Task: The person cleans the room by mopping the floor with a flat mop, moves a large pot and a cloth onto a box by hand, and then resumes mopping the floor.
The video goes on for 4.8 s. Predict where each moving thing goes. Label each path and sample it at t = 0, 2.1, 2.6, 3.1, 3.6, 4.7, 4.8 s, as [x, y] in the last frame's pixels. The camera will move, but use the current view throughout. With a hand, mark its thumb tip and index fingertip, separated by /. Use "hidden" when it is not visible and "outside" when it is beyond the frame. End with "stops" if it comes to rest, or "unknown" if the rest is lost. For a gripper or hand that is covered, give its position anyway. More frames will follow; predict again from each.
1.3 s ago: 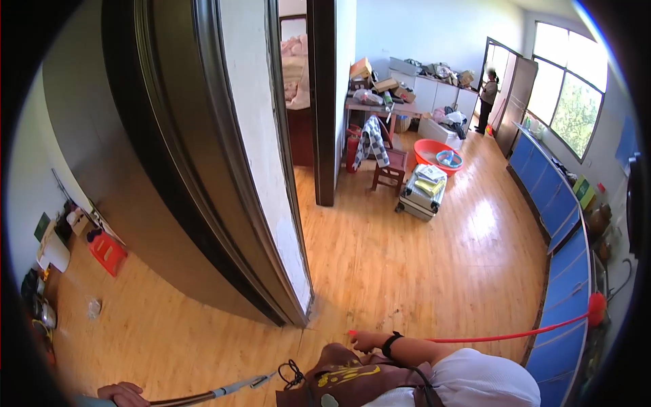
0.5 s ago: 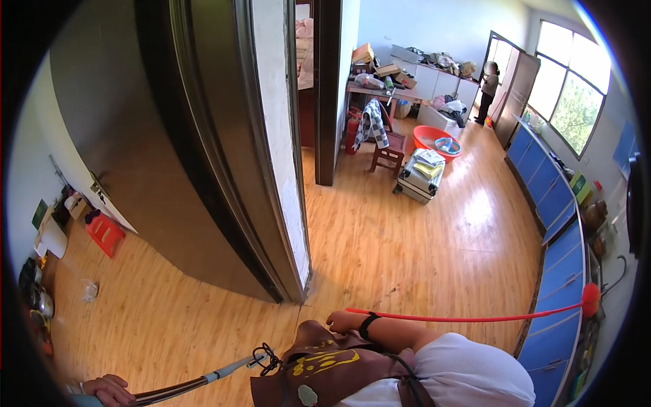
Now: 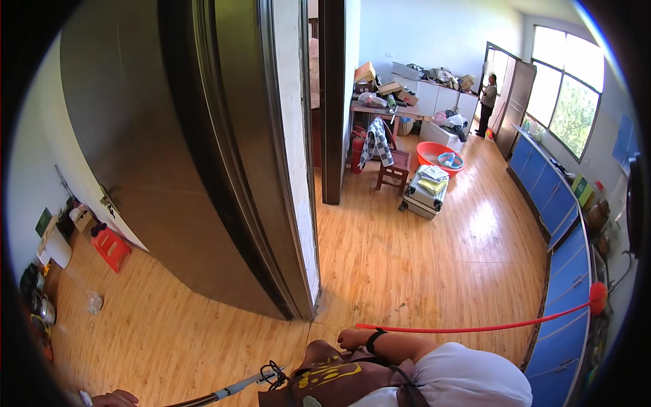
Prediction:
flat mop with steel pole and teal head: [214, 397] [140, 312] [64, 273] [69, 315] [52, 307] hidden hidden
left hand: outside/[120, 406] [42, 304]/[38, 295] [34, 281]/[39, 283] unknown
right hand: [346, 350]/[343, 346] [277, 316]/[276, 319] [152, 315]/[139, 305] [111, 319]/[105, 317] [85, 307]/[83, 305] [54, 315]/[54, 314] [52, 318]/[51, 318]

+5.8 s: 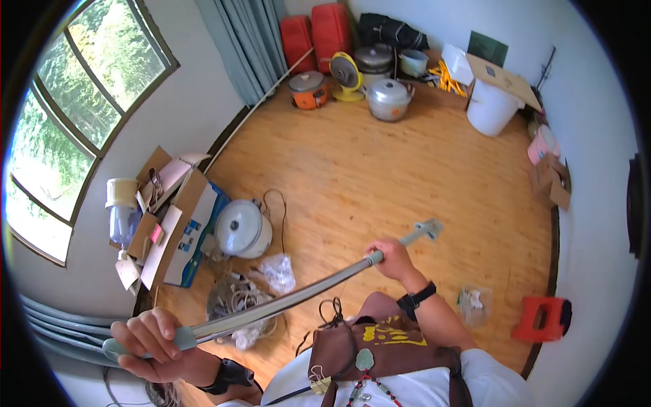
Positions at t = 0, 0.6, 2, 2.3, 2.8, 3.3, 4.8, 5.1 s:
flat mop with steel pole and teal head: [310, 291] [263, 105] [218, 64] [213, 59] [206, 54] [217, 54] [231, 48] [251, 44]
left hand: [122, 358]/[138, 352] [171, 72]/[171, 87] [182, 39]/[180, 43] [176, 39]/[175, 43] [174, 39]/[174, 43] [189, 38]/[187, 43] [213, 21]/[212, 24] [237, 31]/[235, 32]
right hand: [371, 257]/[370, 253] [300, 128]/[299, 124] [228, 82]/[228, 81] [218, 74]/[217, 72] [211, 69]/[213, 66] [221, 68]/[223, 67] [240, 73]/[240, 71] [261, 57]/[263, 56]

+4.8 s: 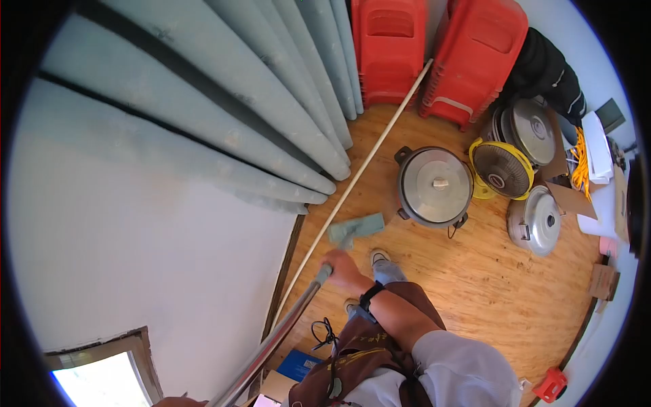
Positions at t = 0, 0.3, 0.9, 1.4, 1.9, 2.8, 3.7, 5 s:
flat mop with steel pole and teal head: [300, 307] [358, 212] [354, 196] [347, 224] [314, 231] [281, 321] [317, 319] [359, 303]
left hand: outside [356, 359]/[338, 353] [313, 342]/[293, 335] [318, 334]/[318, 331] [275, 340]/[272, 337] outside outside outside
right hand: [323, 271]/[322, 267] [359, 180]/[363, 173] [367, 172]/[371, 166] [359, 184]/[362, 180] [330, 203]/[332, 191] [302, 291]/[301, 287] [331, 270]/[334, 269] [354, 252]/[355, 250]

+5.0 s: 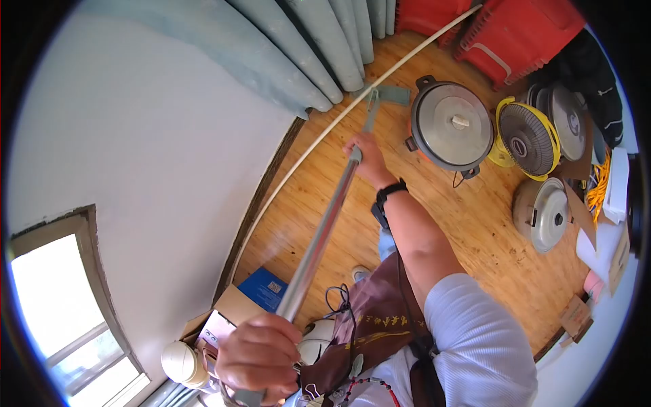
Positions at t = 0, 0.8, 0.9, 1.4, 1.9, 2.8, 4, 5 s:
flat mop with steel pole and teal head: [338, 198] [293, 392] [292, 391] outside [289, 322] [196, 331] [434, 86] [400, 381]
left hand: [301, 390]/[283, 374] outside outside unknown
right hand: [348, 151]/[350, 148] [311, 335]/[307, 326] [321, 327]/[317, 314] [499, 224]/[498, 227] [475, 170]/[474, 172] [486, 94]/[484, 96] [380, 119]/[381, 117] [381, 325]/[381, 318]

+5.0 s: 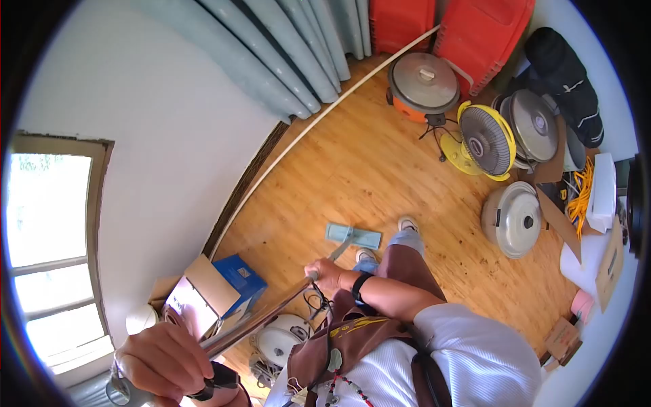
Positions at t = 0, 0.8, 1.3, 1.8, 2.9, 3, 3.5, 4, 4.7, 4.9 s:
flat mop with steel pole and teal head: [290, 296] [403, 213] [327, 378] [362, 389] outside outside [501, 317] [469, 376] outside [496, 367]
left hand: outside/[177, 394] [430, 372]/[403, 362] outside outside outside outside [515, 402]/[509, 401] outside unknown
right hand: [309, 281]/[311, 274] [384, 191]/[393, 187] [329, 341]/[336, 337] [358, 333]/[365, 329] [361, 387]/[361, 382] [369, 385]/[369, 382] [476, 263]/[479, 262] [443, 325]/[445, 325] [430, 381]/[429, 381] [475, 314]/[477, 314]

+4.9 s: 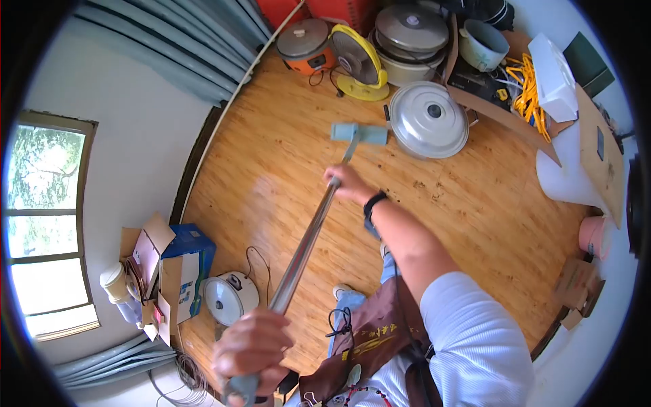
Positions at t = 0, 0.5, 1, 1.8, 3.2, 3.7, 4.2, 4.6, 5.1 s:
flat mop with steel pole and teal head: [319, 217] [323, 279] outside [371, 289] [371, 320] [385, 316] [400, 217] [505, 203] [468, 151]
left hand: [289, 370]/[275, 361] outside outside outside outside outside [234, 341]/[220, 271] [163, 202]/[173, 199] [196, 143]/[201, 145]
right hand: [329, 184]/[330, 183] [336, 232]/[339, 233] [310, 366]/[306, 364] [362, 242]/[364, 241] [369, 275]/[371, 274] [389, 276]/[389, 274] [429, 250]/[433, 247] [456, 229]/[459, 226] [438, 205]/[440, 205]

